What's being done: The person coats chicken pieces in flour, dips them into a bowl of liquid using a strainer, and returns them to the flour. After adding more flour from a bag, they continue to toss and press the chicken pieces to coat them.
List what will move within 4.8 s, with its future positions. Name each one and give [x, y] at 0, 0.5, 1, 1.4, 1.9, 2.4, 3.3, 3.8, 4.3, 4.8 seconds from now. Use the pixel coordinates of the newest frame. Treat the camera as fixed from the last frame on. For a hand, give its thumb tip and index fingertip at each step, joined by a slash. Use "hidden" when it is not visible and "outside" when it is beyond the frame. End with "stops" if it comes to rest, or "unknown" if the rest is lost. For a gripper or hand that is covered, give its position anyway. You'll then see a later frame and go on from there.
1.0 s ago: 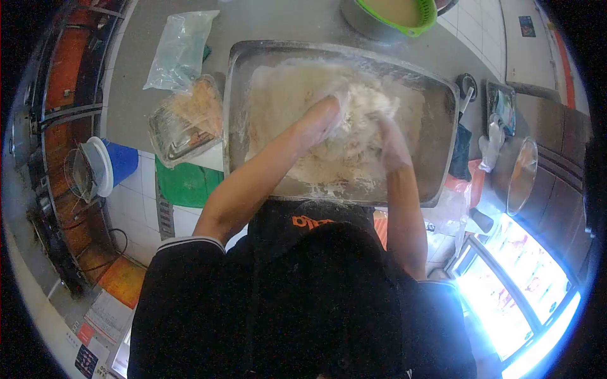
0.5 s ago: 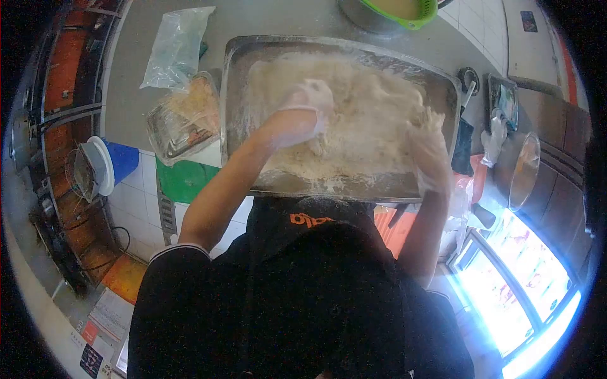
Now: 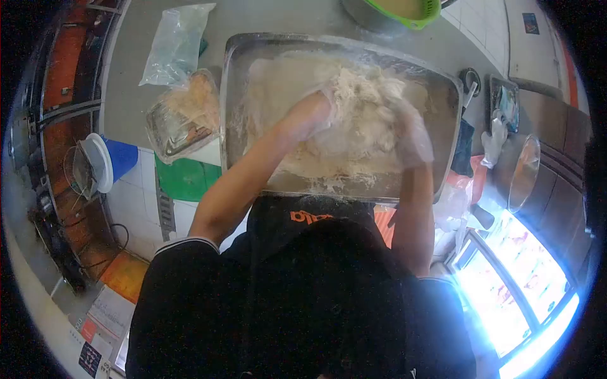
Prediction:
flour-coated chicken pieces: [360, 99] [358, 102] [352, 111] [351, 107] [353, 104] [353, 119] [363, 97] [349, 113] [362, 109] [355, 109]
left hand: [352, 98]/[353, 93] [350, 117]/[342, 113] [324, 108]/[318, 101] [344, 102]/[337, 91] [339, 112]/[347, 118] [330, 116]/[339, 106] [356, 74]/[374, 87] [336, 110]/[337, 109] [336, 102]/[333, 99] [328, 86]/[331, 86]
right hand: [397, 110]/[385, 95] [354, 127]/[355, 112] [417, 111]/[416, 97] [353, 124]/[351, 105] [348, 109]/[362, 95] [384, 113]/[389, 103] [374, 89]/[371, 85] [359, 117]/[364, 108] [394, 120]/[390, 114] [302, 182]/[308, 178]

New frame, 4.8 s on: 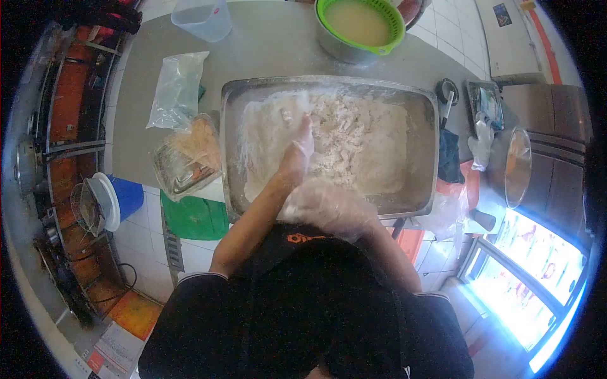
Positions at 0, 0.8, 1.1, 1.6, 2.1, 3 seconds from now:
flour-coated chicken pieces: [337, 137] [327, 139] [338, 121] [342, 137] [338, 150] [325, 142]
left hand: [310, 120]/[315, 121] [295, 118]/[275, 105] [320, 99]/[330, 102] [335, 116]/[339, 120] [325, 135]/[320, 143] [276, 137]/[277, 146]
right hand: [294, 205]/[300, 202] [351, 123]/[360, 117] [347, 125]/[345, 124] [347, 116]/[343, 115] [353, 148]/[345, 152] [329, 156]/[328, 140]

